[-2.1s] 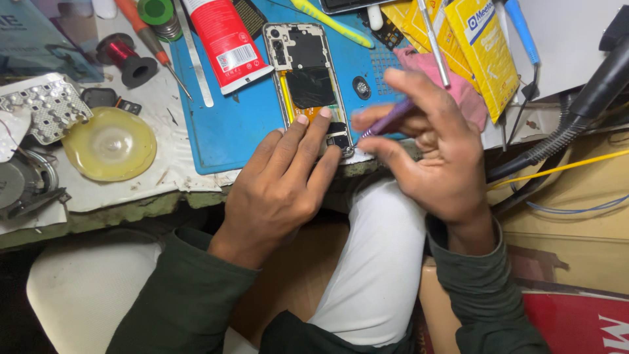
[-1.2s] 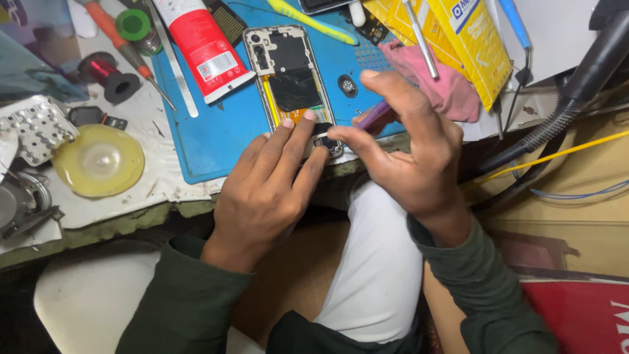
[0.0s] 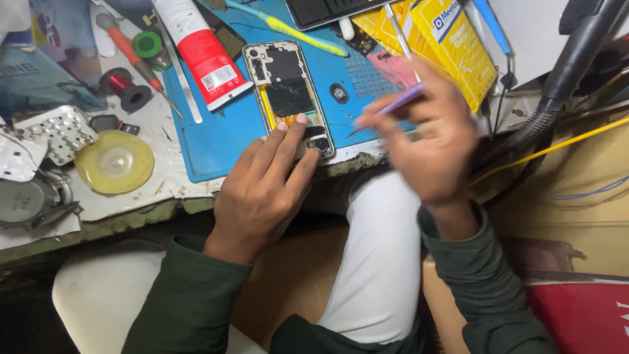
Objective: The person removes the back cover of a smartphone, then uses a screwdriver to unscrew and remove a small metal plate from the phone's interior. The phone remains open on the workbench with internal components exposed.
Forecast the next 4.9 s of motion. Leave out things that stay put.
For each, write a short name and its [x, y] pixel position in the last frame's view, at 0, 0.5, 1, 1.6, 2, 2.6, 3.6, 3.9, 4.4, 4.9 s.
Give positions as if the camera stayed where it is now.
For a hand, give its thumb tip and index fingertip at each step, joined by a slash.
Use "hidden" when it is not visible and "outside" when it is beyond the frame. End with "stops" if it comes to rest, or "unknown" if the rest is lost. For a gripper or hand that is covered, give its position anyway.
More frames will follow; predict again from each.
purple precision screwdriver: [392, 106] [403, 91] [378, 93] [371, 96] [372, 96] [377, 99] [349, 103] stops
right hand: [373, 111]/[410, 63] [388, 92]/[426, 51] [363, 94]/[395, 49] [355, 92]/[381, 52] [358, 93]/[385, 53] [361, 102]/[396, 59] [324, 118]/[344, 60] [325, 119]/[345, 57] [330, 122]/[348, 73] [327, 116]/[350, 66]

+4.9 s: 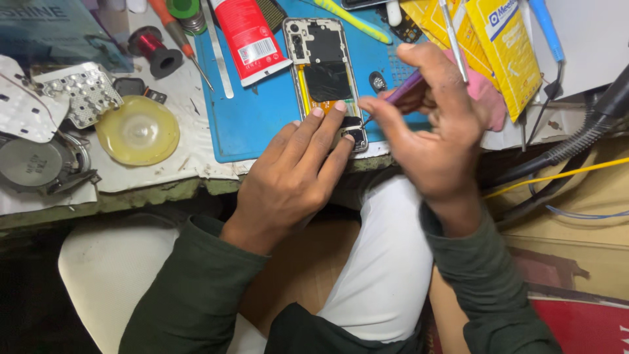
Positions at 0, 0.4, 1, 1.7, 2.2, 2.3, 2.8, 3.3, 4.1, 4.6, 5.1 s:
purple precision screwdriver: [398, 93] [390, 99] [449, 82] [439, 88] [391, 91] [390, 91] [394, 90] [393, 91] [399, 96] [414, 120] [391, 134]
left hand: [333, 158]/[341, 134] [336, 156]/[342, 133] [334, 163]/[344, 135] [345, 176]/[338, 146] [339, 180]/[336, 144] [339, 180]/[335, 145] [338, 180]/[334, 144] [339, 179]/[334, 145] [344, 181]/[336, 131] [346, 178]/[330, 131] [346, 177]/[331, 129]
right hand: [367, 107]/[406, 56] [362, 110]/[392, 45] [434, 82]/[485, 40] [418, 86]/[471, 39] [372, 90]/[413, 39] [372, 90]/[413, 39] [373, 93]/[418, 38] [374, 94]/[418, 41] [376, 99]/[433, 46] [378, 123]/[459, 83] [365, 137]/[429, 106]

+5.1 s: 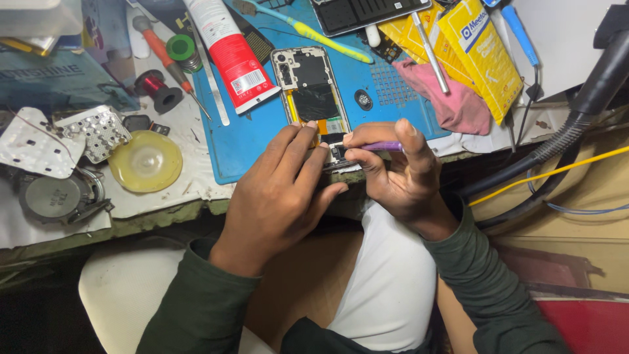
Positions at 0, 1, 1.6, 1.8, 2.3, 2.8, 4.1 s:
purple precision screwdriver: [375, 147] [360, 114] [354, 109] [362, 106] [358, 109] [351, 115] [430, 98]
left hand: [339, 189]/[321, 145] [319, 200]/[319, 149] [314, 200]/[318, 149] [315, 199]/[318, 149] [315, 200]/[318, 150] [315, 198]/[319, 149] [323, 200]/[324, 153]
right hand: [355, 150]/[402, 119] [345, 138]/[366, 78] [329, 132]/[352, 59] [341, 129]/[369, 61] [338, 127]/[361, 63] [338, 130]/[348, 77] [411, 97]/[466, 59]

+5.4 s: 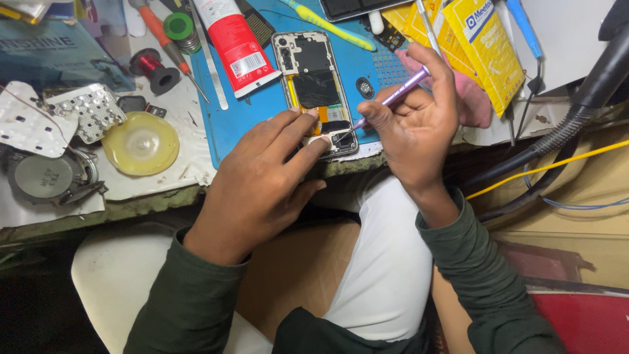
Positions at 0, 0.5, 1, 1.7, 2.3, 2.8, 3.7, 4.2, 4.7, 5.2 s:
purple precision screwdriver: [388, 101] [360, 131] [357, 114] [363, 108] [354, 112] [357, 112] [425, 89] [429, 89] [438, 82] [438, 82]
left hand: [317, 188]/[323, 140] [317, 189]/[324, 139] [314, 191]/[322, 141] [313, 190]/[321, 141] [312, 191]/[324, 140] [311, 191]/[324, 140] [320, 190]/[329, 143] [320, 190]/[330, 142] [379, 123]/[379, 111] [359, 117]/[363, 115]
right hand: [362, 104]/[414, 53] [345, 142]/[374, 93] [335, 131]/[357, 74] [340, 131]/[363, 70] [334, 134]/[353, 69] [333, 124]/[349, 62] [409, 85]/[458, 49] [416, 80]/[465, 43] [424, 72]/[468, 39] [432, 71]/[474, 42]

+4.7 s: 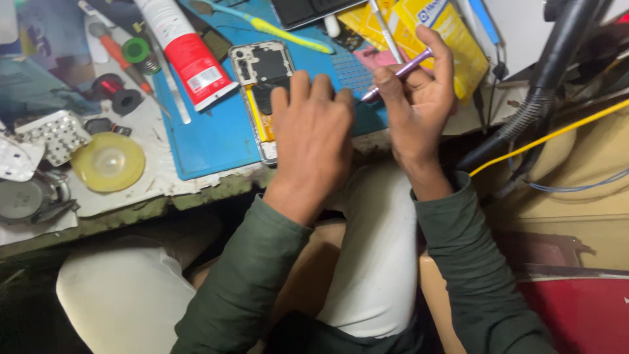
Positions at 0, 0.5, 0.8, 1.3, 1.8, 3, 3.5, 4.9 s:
purple precision screwdriver: [395, 77] [397, 76] [399, 76] [400, 75] [347, 96] [331, 114] [334, 123] [275, 124]
left hand: [341, 121]/[339, 110] [323, 118]/[327, 115] [344, 121]/[344, 103] [337, 112]/[332, 102] [268, 170]/[260, 147] [268, 175]/[268, 148] [277, 178]/[265, 150] [269, 171]/[260, 154]
right hand: [379, 68]/[419, 32] [388, 66]/[427, 33] [389, 65]/[426, 26] [393, 66]/[428, 34] [330, 99]/[368, 53] [313, 120]/[357, 67] [316, 129]/[368, 76] [269, 149]/[259, 84]

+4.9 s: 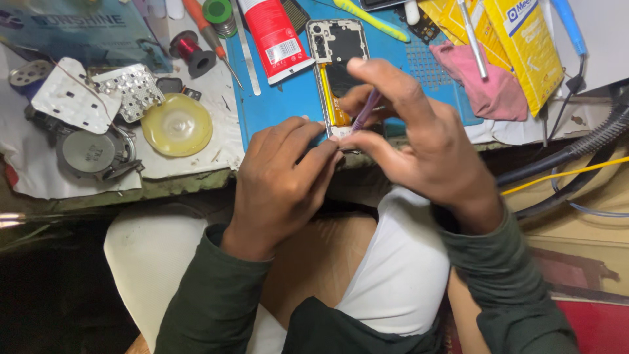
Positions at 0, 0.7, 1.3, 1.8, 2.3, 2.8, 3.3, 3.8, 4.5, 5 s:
purple precision screwdriver: [365, 111] [367, 111] [379, 117] [386, 107] [472, 72] [463, 73] [465, 72] [463, 72] [466, 71] [406, 105]
left hand: [335, 158]/[332, 140] [332, 158]/[327, 142] [333, 156]/[336, 134] [330, 160]/[340, 136] [329, 164]/[349, 141] [330, 159]/[335, 139] [369, 142]/[393, 112] [389, 108]/[406, 99] [386, 100]/[402, 78] [313, 144]/[320, 123]
right hand: [346, 136]/[363, 66] [354, 133]/[370, 76] [352, 139]/[385, 83] [368, 118]/[419, 59] [450, 65]/[510, 30] [440, 67]/[499, 32] [445, 64]/[504, 26] [450, 67]/[505, 33] [451, 65]/[505, 31] [391, 108]/[434, 62]

